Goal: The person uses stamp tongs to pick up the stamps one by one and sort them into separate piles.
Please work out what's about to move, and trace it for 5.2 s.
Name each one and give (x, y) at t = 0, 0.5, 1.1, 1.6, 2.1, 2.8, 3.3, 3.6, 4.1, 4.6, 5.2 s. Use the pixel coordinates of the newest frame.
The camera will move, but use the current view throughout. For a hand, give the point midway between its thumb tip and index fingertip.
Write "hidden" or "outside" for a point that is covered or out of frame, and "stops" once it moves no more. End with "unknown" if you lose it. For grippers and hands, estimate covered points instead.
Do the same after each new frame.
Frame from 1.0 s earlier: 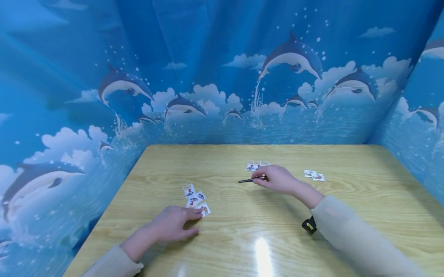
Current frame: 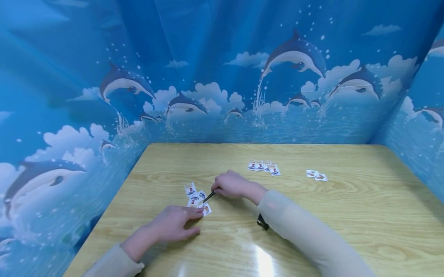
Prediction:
metal stamp tongs: (210, 196) (212, 197) (212, 197) (217, 200) (217, 199) (219, 203) (219, 205) (218, 206) (218, 205) (221, 202) (223, 204)
right hand: (213, 194) (214, 193) (215, 193) (219, 196) (218, 195) (221, 201) (221, 202) (221, 204) (220, 204) (223, 201) (225, 204)

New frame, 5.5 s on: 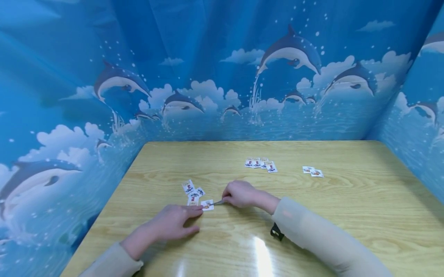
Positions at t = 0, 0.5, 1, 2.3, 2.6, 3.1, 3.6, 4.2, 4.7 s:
metal stamp tongs: (220, 202) (226, 195) (253, 183) (341, 174) (340, 175) (337, 175) (338, 171) (279, 172) (240, 181)
white stamp with orange picture: (207, 205) (214, 198) (239, 184) (326, 174) stops
left hand: (200, 220) (194, 217) (190, 217) stops
right hand: (222, 202) (229, 194) (257, 182) (345, 174) (344, 176) (344, 177) (339, 171) (284, 174) (244, 182)

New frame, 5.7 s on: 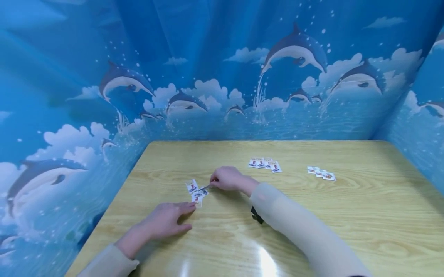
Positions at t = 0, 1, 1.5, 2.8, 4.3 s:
metal stamp tongs: (206, 187) (203, 189) (207, 188) (263, 192) (261, 196)
white stamp with red and blue figure: (197, 199) (197, 199) (199, 199) (250, 198) (252, 205)
left hand: (194, 217) (193, 216) (194, 215) (240, 217) (241, 217)
right hand: (209, 186) (205, 184) (210, 184) (267, 191) (266, 196)

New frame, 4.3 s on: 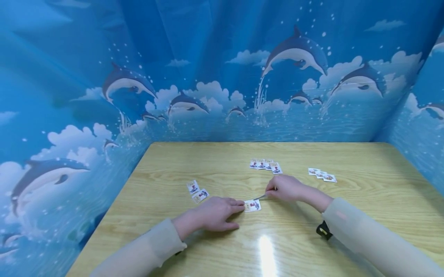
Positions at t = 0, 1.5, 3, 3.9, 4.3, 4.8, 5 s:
metal stamp tongs: (262, 197) (259, 201) (263, 199) (283, 175) (282, 169) stops
white stamp with red and blue figure: (253, 205) (252, 207) (250, 203) (269, 177) (270, 172) stops
left hand: (242, 217) (242, 216) (230, 212) (191, 208) stops
right hand: (267, 197) (263, 201) (267, 199) (286, 175) (285, 169) stops

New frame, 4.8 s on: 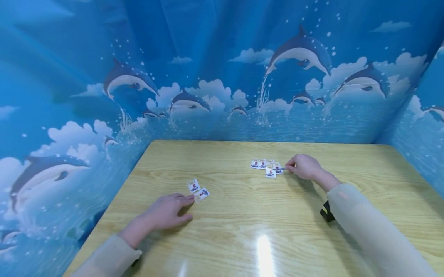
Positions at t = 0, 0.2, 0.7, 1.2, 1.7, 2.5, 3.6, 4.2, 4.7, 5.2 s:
metal stamp tongs: (282, 168) (282, 169) (281, 168) (239, 185) (219, 195) (212, 195) (231, 193) (254, 202) (255, 203) (254, 199)
white stamp with red and blue figure: (202, 195) (202, 195) (202, 195) (202, 195) (202, 195) (202, 194) (218, 193) (240, 201) stops
left hand: (192, 208) (193, 209) (193, 209) (193, 208) (193, 208) (193, 208) (206, 208) (229, 216) (232, 216) (233, 216)
right hand: (285, 168) (286, 168) (284, 168) (243, 186) (222, 196) (215, 196) (233, 194) (258, 202) (258, 203) (257, 200)

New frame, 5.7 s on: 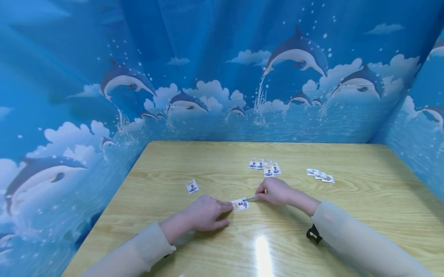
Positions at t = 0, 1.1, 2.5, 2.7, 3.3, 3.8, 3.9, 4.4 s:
metal stamp tongs: (252, 199) (253, 207) (251, 206) (252, 205) (263, 180) (269, 170) (270, 168) (271, 167)
white stamp with red and blue figure: (240, 205) (239, 206) (239, 209) (240, 208) (250, 183) (256, 174) (258, 171) (260, 170)
left hand: (231, 216) (233, 217) (235, 215) (233, 214) (195, 197) (190, 200) stops
right hand: (255, 199) (257, 208) (255, 206) (255, 204) (267, 182) (274, 171) stops

